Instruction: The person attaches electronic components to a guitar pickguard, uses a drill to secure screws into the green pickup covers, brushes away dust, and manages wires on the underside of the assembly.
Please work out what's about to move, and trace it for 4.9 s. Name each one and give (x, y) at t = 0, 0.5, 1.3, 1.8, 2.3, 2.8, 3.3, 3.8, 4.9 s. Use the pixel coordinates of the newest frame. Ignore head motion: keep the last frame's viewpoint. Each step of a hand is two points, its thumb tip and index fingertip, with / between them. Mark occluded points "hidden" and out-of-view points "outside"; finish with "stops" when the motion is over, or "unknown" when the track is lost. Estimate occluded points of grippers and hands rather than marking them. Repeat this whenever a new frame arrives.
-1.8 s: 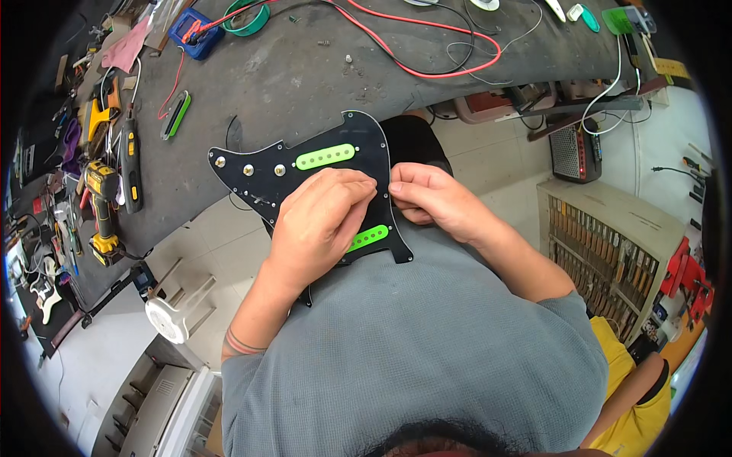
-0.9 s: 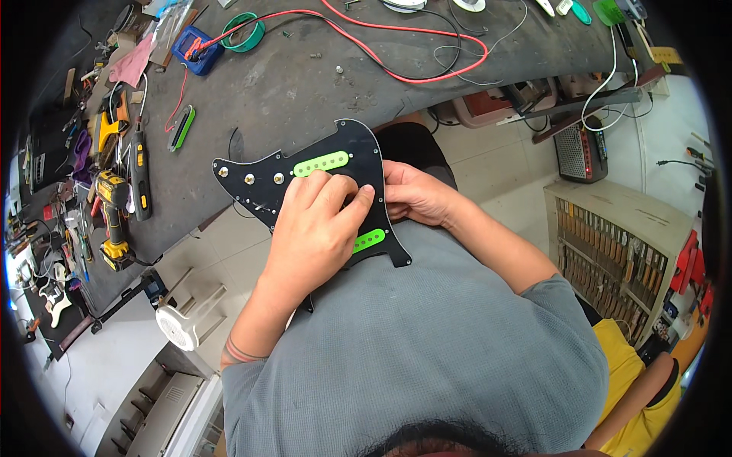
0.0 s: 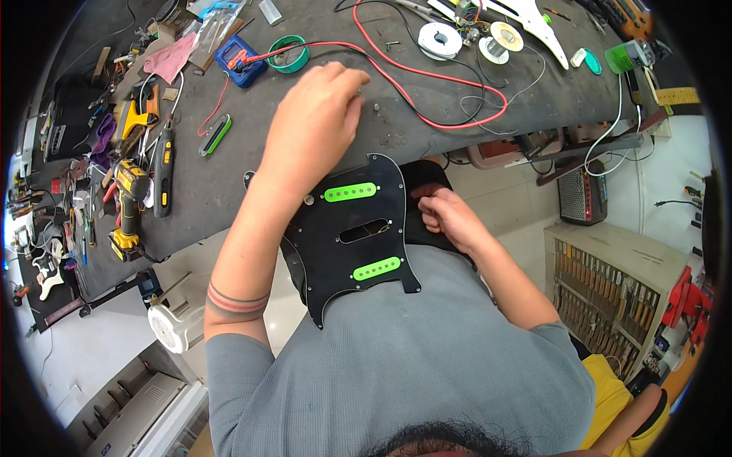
small silver screw: hidden hidden hidden (354, 183) (333, 242) (336, 241) hidden hidden hidden
small metal spring: (376, 107) (376, 107) (376, 107) (376, 107) (376, 107) (376, 107) (377, 99) (348, 176) (344, 190)
left hand: (358, 97)/(362, 81) (334, 131)/(335, 121) (285, 133)/(282, 122) (358, 195)/(354, 184) (319, 249)/(318, 247) (331, 248)/(326, 245) (338, 246)/(337, 234) (350, 188)/(347, 172) (336, 203)/(340, 190)
right hand: (419, 199)/(410, 198) (440, 193)/(433, 177) (444, 122)/(423, 116) (374, 189)/(335, 126) (429, 185)/(413, 168) (432, 172)/(421, 165) (386, 104)/(385, 92) (360, 179)/(356, 168) (355, 189)/(354, 181)

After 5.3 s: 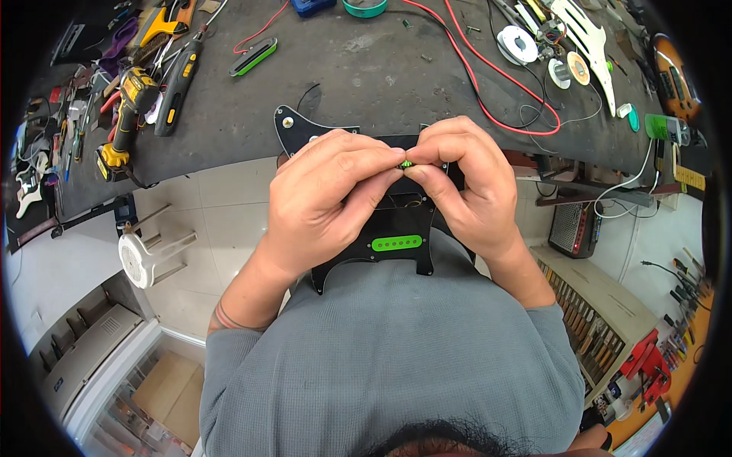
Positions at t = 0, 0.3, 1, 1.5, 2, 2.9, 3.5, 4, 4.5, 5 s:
black guitar pickguard: (377, 225) (377, 225) (377, 225) (377, 225) (377, 225) (377, 225) (377, 225) (377, 225) (377, 225) (371, 187)
green pickup with red wire: (254, 58) (254, 58) (254, 58) (254, 58) (258, 53) (268, 53) (298, 76) (306, 117) (188, 184) (308, 203)
small metal spring: (406, 165) (399, 171) (402, 162) (477, 131) hidden hidden hidden hidden hidden hidden
left hand: (393, 170)/(397, 156) (391, 177)/(392, 162) (392, 169)/(391, 158) (254, 65)/(248, 48) (255, 58)/(251, 37) (261, 59)/(262, 42) (273, 70)/(306, 40) (290, 126)/(306, 84) (177, 189)/(186, 163) (312, 196)/(309, 187)
right hand: (408, 168)/(417, 153) (403, 174)/(408, 156) (408, 167)/(416, 160) (482, 131)/(474, 110) (495, 150)/(486, 136) (463, 178)/(460, 168) (428, 130)/(417, 109) (335, 154)/(320, 115) (457, 138)/(427, 107) (450, 189)/(444, 180)

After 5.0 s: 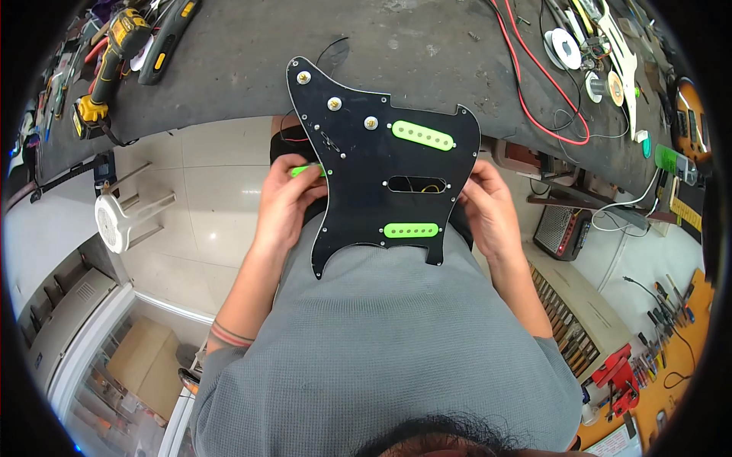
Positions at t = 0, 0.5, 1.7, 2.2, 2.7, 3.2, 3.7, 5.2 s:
green pickup with red wire: (304, 171) hidden hidden hidden hidden hidden hidden (418, 182)
left hand: (311, 165)/(307, 154) (356, 146)/(362, 137) (363, 140)/(366, 127) (366, 144)/(370, 127) unknown
right hand: (465, 177)/(459, 166) (449, 173)/(437, 159) (457, 176)/(442, 164) (472, 180)/(445, 167) (461, 183)/(449, 176) (462, 184)/(453, 175) (460, 183)/(453, 176) (459, 192)/(462, 183)

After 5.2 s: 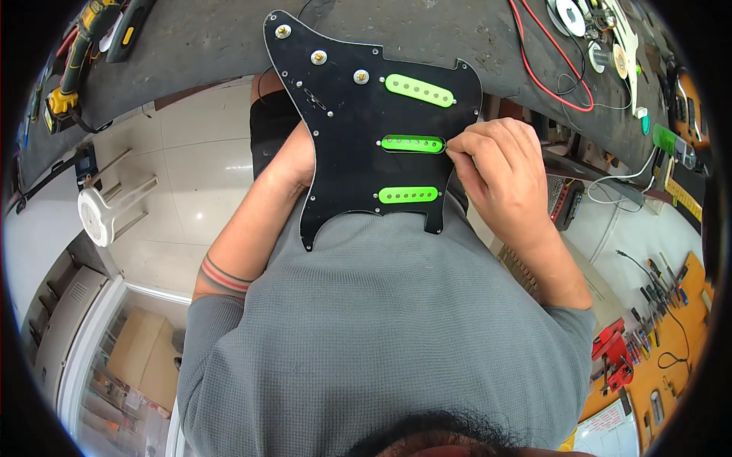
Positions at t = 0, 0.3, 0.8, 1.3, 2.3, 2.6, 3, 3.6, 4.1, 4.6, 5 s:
left hand: (370, 120)/(381, 98) (370, 119)/(380, 99) (369, 113)/(379, 95) (367, 110)/(380, 96) (365, 107)/(380, 97) (363, 105)/(379, 99) unknown
right hand: (459, 154)/(464, 144) (455, 154)/(464, 146) (450, 153)/(466, 147) (457, 158)/(465, 149) (461, 156)/(471, 157) (464, 154)/(471, 154) (460, 154)/(470, 155) (459, 154)/(469, 156) (458, 150)/(480, 155) (451, 146)/(435, 112) (427, 147)/(423, 111)

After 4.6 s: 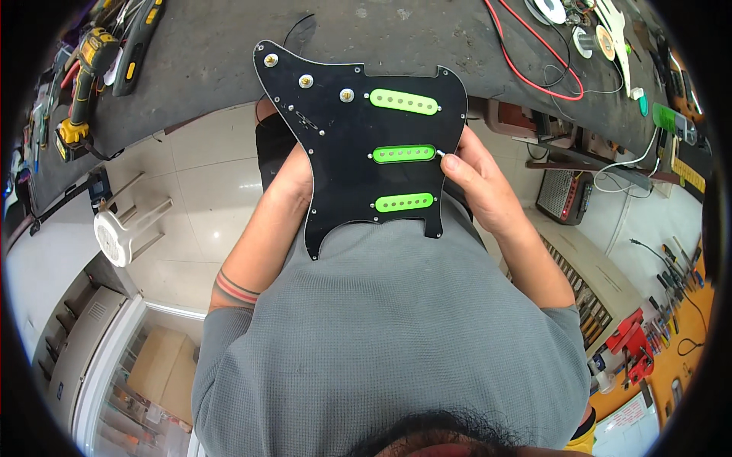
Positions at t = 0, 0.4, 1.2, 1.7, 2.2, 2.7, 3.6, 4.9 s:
black guitar pickguard: (360, 137) (360, 137) (358, 137) (358, 137) (359, 136) (358, 136) (358, 136) (346, 140)
small metal spring: hidden outside outside outside outside outside (489, 114) hidden
left hand: (352, 122)/(368, 114) (348, 124)/(363, 115) (369, 157)/(375, 136) (369, 162)/(377, 142) (368, 156)/(375, 138) (365, 154)/(372, 136) (349, 160)/(349, 139) (328, 132)/(340, 125)
right hand: (442, 152)/(426, 120) (419, 155)/(415, 120) (426, 158)/(416, 125) (448, 162)/(437, 132) outside outside (498, 115)/(492, 108) (392, 141)/(381, 126)

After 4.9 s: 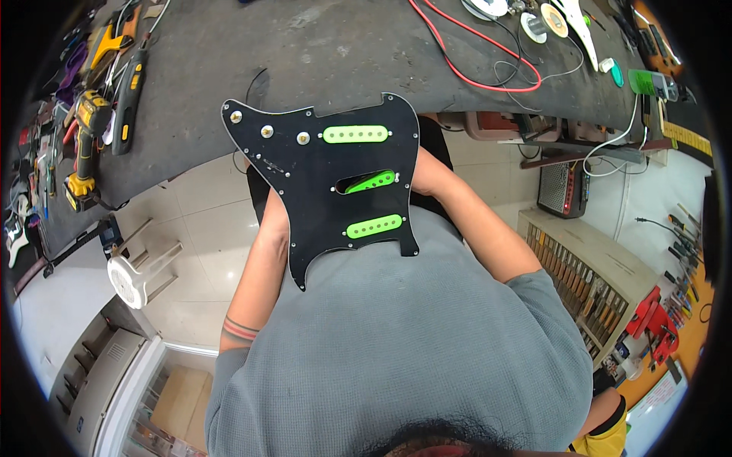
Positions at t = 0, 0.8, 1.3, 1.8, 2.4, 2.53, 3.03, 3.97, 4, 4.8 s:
left hand: (309, 169)/(320, 160) (312, 180)/(312, 163) (311, 188)/(309, 170) (311, 191)/(305, 165) (304, 186)/(294, 161) (301, 184)/(297, 161) (293, 186)/(293, 162) (323, 204)/(320, 196) stops
right hand: (368, 168)/(357, 156) (367, 205)/(355, 170) (364, 199)/(358, 167) (361, 205)/(356, 163) (360, 207)/(354, 163) (360, 205)/(355, 164) (362, 205)/(354, 164) (356, 198)/(344, 164) (356, 199)/(344, 164) (352, 192)/(337, 159)

